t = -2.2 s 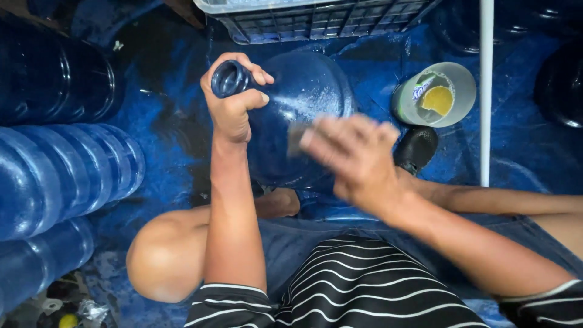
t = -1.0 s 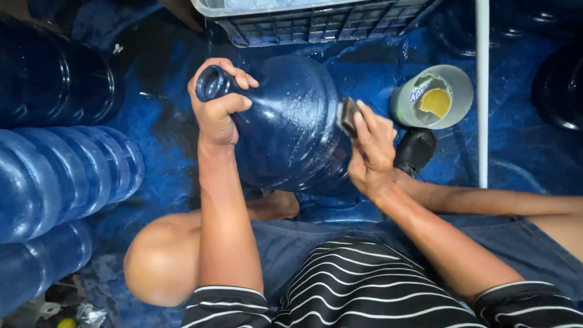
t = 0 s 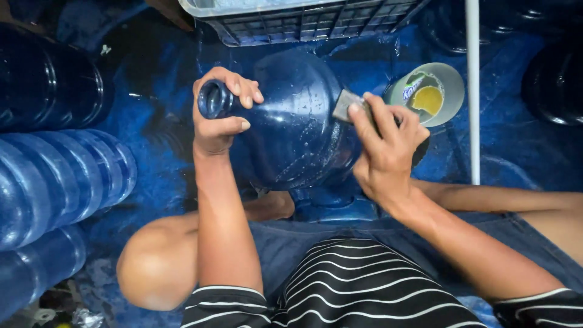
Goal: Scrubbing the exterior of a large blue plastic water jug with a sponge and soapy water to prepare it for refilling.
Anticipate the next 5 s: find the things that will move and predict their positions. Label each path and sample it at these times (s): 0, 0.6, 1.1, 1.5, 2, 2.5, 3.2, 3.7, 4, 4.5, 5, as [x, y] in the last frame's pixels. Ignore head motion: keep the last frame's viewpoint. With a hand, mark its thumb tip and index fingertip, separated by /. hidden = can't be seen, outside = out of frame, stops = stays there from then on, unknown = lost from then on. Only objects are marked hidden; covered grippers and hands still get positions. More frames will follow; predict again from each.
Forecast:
dark rectangular scrubbing sponge: [352, 109] [310, 119] [315, 126] [341, 132] [325, 161] [351, 113] [354, 120] [309, 167] [303, 152] [326, 167] [346, 122]
left hand: [251, 124]/[235, 98] [269, 134]/[257, 104] [266, 131]/[265, 98] [280, 110]/[257, 76] [249, 78]/[217, 66] [248, 83]/[222, 70] [257, 87]/[236, 69] [261, 83]/[243, 69] [262, 82]/[242, 68] [256, 81]/[237, 67] [248, 81]/[229, 68]
right hand: [361, 155]/[339, 118] [338, 149]/[304, 127] [345, 159]/[319, 122] [356, 148]/[342, 127] [339, 159]/[330, 146] [349, 144]/[338, 125] [351, 150]/[339, 134] [334, 171]/[319, 147] [329, 160]/[315, 137] [335, 174]/[326, 158] [343, 152]/[342, 133]

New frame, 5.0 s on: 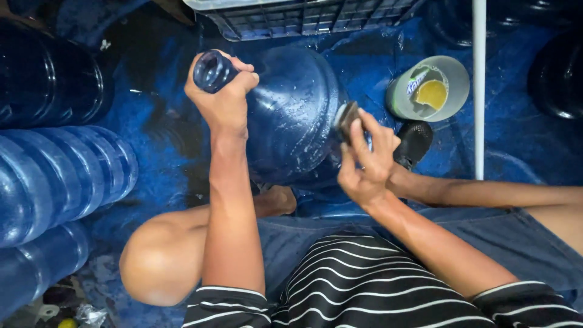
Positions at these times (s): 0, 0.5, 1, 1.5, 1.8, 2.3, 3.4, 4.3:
large blue plastic water jug: [284, 114] [290, 119] [294, 127] [292, 125] [291, 123] [292, 126] [286, 124] [277, 121]
dark rectangular scrubbing sponge: [348, 121] [335, 150] [352, 113] [309, 165] [301, 152] [316, 105] [342, 127] [304, 164]
left hand: [251, 78]/[232, 64] [258, 82]/[239, 66] [271, 94]/[252, 77] [274, 94]/[258, 77] [274, 94]/[258, 72] [275, 95]/[261, 75] [260, 90]/[245, 71] [242, 87]/[226, 66]
right hand: [345, 152]/[344, 132] [353, 156]/[342, 134] [366, 150]/[342, 123] [343, 167]/[312, 146] [338, 163]/[310, 132] [337, 153]/[308, 117] [346, 152]/[337, 131] [320, 162]/[314, 158]

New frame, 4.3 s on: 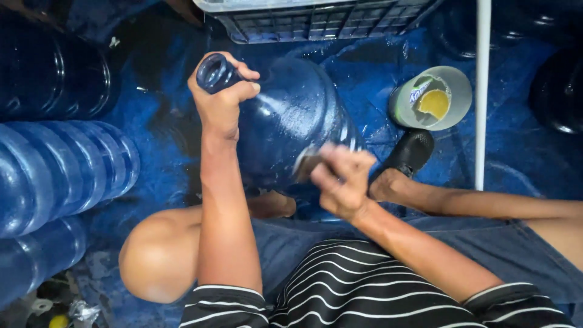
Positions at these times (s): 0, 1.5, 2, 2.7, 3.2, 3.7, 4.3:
dark rectangular scrubbing sponge: [310, 166] [320, 151] [340, 99] [343, 99] [329, 159] [348, 106] [303, 129]
left hand: [252, 88]/[237, 67] [265, 102]/[242, 78] [251, 81]/[220, 66] [251, 83]/[230, 66] [249, 82]/[230, 63] [256, 87]/[240, 66] [274, 93]/[262, 72]
right hand: [325, 164]/[320, 160] [352, 154]/[323, 137] [349, 135]/[328, 110] [356, 143]/[336, 107] [341, 158]/[337, 140] [349, 144]/[339, 122] [337, 146]/[307, 122]

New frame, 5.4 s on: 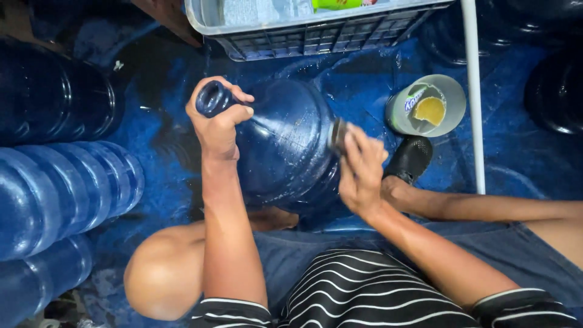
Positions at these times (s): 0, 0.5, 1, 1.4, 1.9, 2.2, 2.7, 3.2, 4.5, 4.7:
large blue plastic water jug: [278, 141] [274, 142] [276, 144] [277, 144] [281, 140] [281, 141] [290, 147] [277, 140] [299, 124] [300, 121]
dark rectangular scrubbing sponge: [340, 137] [315, 141] [334, 135] [343, 132] [306, 163] [295, 150] [298, 98] [328, 135] [413, 92] [348, 115]
left hand: [252, 112]/[231, 90] [250, 123]/[229, 100] [253, 125]/[233, 101] [251, 124]/[232, 100] [258, 122]/[243, 98] [262, 124]/[246, 101] [266, 126]/[248, 100] [250, 123]/[230, 96] [232, 96]/[207, 99] [227, 90]/[196, 95]
right hand: [340, 158]/[333, 143] [346, 161]/[316, 141] [350, 162]/[325, 141] [338, 157]/[335, 144] [337, 159]/[312, 145] [334, 148]/[296, 131] [325, 117]/[291, 95] [338, 146]/[328, 127] [407, 106]/[417, 89] [348, 135]/[360, 106]

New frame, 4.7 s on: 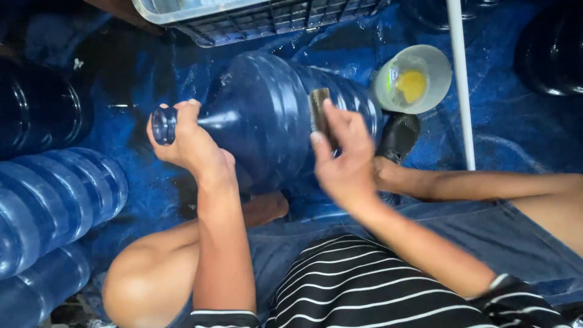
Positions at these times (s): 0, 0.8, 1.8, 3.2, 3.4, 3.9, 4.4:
large blue plastic water jug: [275, 123] [273, 118] [270, 109] [266, 124] [267, 126] [273, 135] [269, 136]
dark rectangular scrubbing sponge: [322, 114] [307, 139] [325, 120] [320, 113] [318, 114] [318, 93] [301, 155]
left hand: [192, 101]/[161, 109] [174, 103]/[149, 124] [173, 100]/[148, 119] [205, 93]/[170, 86] [208, 100]/[168, 93] [219, 97]/[184, 88] [211, 92]/[175, 83]
right hand: [325, 135]/[333, 104] [300, 153]/[309, 131] [310, 140]/[319, 118] [309, 130]/[315, 105] [310, 134]/[318, 106] [321, 118]/[326, 93] [318, 156]/[308, 146]

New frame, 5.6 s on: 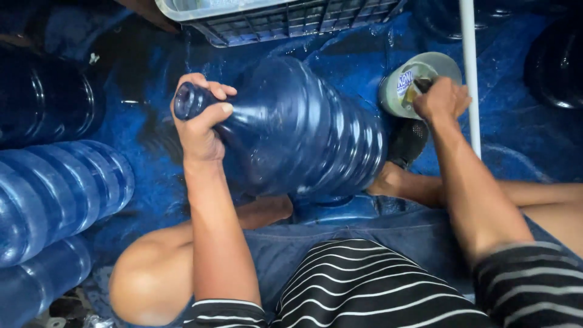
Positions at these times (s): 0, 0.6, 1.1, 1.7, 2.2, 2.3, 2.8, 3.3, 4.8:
large blue plastic water jug: [287, 129] [285, 121] [284, 120] [277, 120] [280, 119] [280, 120] [282, 128] [278, 131] [279, 123]
dark rectangular scrubbing sponge: [423, 87] [406, 83] [328, 111] [326, 101] [317, 159] [345, 121] [329, 112] [329, 141] [337, 113]
left hand: [233, 106]/[201, 86] [211, 82]/[176, 80] [211, 85]/[173, 96] [215, 80]/[171, 83] [213, 80]/[169, 81] [213, 83]/[170, 82] [229, 88]/[203, 73] [228, 94]/[203, 75] [228, 84]/[187, 73]
right hand: [420, 96]/[430, 90] [408, 99]/[412, 82] [315, 128]/[324, 101] [331, 134]/[327, 111] [340, 156]/[321, 150] [346, 143]/[331, 132] [343, 134]/[336, 116] [344, 147]/[334, 135] [338, 139]/[334, 123]

